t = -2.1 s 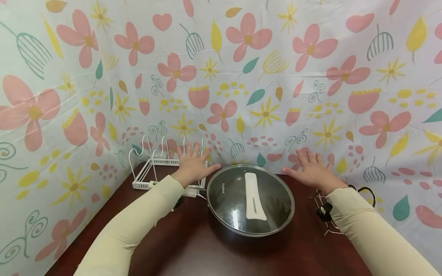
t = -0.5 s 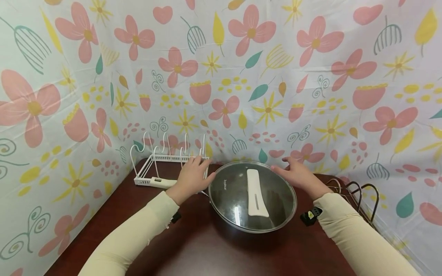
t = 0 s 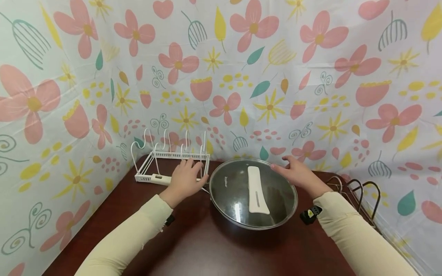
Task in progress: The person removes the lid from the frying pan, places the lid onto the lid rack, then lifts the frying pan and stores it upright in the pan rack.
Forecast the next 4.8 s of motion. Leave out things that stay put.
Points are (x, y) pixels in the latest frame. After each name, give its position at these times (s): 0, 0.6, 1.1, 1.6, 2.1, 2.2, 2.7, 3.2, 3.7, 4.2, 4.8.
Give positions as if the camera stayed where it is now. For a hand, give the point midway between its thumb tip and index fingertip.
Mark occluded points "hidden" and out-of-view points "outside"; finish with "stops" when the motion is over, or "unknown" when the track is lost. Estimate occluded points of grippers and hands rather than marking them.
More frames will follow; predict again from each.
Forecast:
left hand: (211, 171) (206, 176) (203, 182) (201, 184) (201, 183) (200, 183) (202, 189) (198, 189) stops
right hand: (284, 162) (286, 163) (286, 164) (286, 165) (285, 166) (284, 166) (281, 169) (278, 171) (274, 174) (269, 176) (264, 178)

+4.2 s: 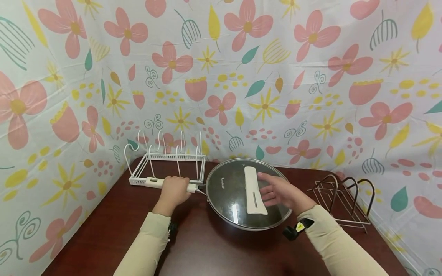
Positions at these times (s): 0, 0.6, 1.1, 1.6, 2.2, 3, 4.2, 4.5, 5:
right hand: (266, 176) (261, 178) (257, 179) (257, 182) (263, 188) (257, 189) (257, 184) (256, 184) (253, 185)

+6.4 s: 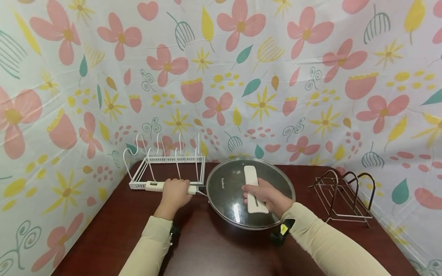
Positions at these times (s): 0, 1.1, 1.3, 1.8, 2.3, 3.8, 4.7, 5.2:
glass lid with white handle: (251, 193) (251, 193) (251, 193) (250, 194) (251, 193) (252, 188) (257, 186) (259, 184)
right hand: (252, 186) (252, 185) (252, 185) (252, 185) (252, 185) (254, 181) (258, 178) (260, 176)

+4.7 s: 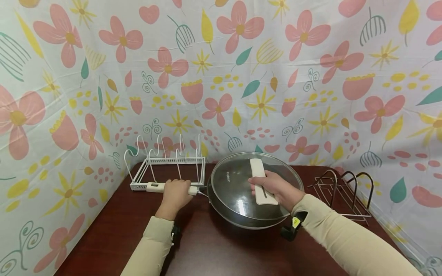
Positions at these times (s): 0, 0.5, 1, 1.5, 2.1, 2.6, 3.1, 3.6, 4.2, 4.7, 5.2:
glass lid with white handle: (257, 186) (260, 184) (262, 182) (264, 179) (267, 174) (270, 171) (277, 166) (281, 166) (288, 163) (303, 161) (322, 157)
left hand: (196, 192) (196, 192) (196, 192) (195, 193) (196, 193) (196, 193) (196, 193) (196, 193) (196, 193) (197, 192) (212, 185)
right hand: (258, 178) (260, 176) (262, 175) (264, 172) (267, 167) (271, 162) (276, 158) (280, 159) (288, 157) (299, 154) (316, 152)

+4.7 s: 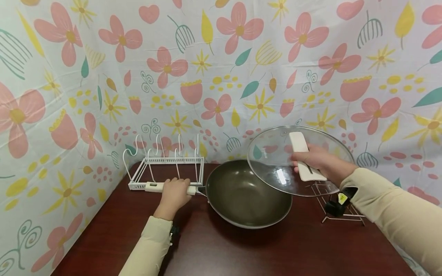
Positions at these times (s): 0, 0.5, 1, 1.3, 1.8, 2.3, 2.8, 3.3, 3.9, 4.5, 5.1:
glass lid with white handle: (301, 161) (320, 158) (337, 158) (348, 157) (363, 155) (373, 154) (381, 153) (384, 154) (386, 156) (391, 152) (396, 151)
left hand: (196, 191) (211, 185) (257, 187) (276, 193) (304, 202) (331, 208) (338, 220) (338, 222) (339, 221) (339, 224) (339, 227)
right hand: (297, 154) (314, 153) (330, 153) (338, 150) (352, 149) (360, 146) (366, 149) (368, 149) (370, 151) (372, 148) unknown

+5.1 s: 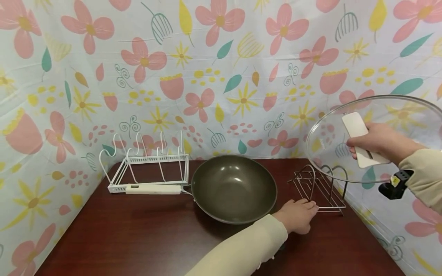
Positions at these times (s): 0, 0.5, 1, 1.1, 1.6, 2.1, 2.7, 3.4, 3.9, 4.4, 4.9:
glass lid with white handle: (372, 142) (375, 142) (377, 140) (375, 141) (368, 144) (362, 143) (355, 145) (351, 150) (348, 153) (346, 155) (344, 156)

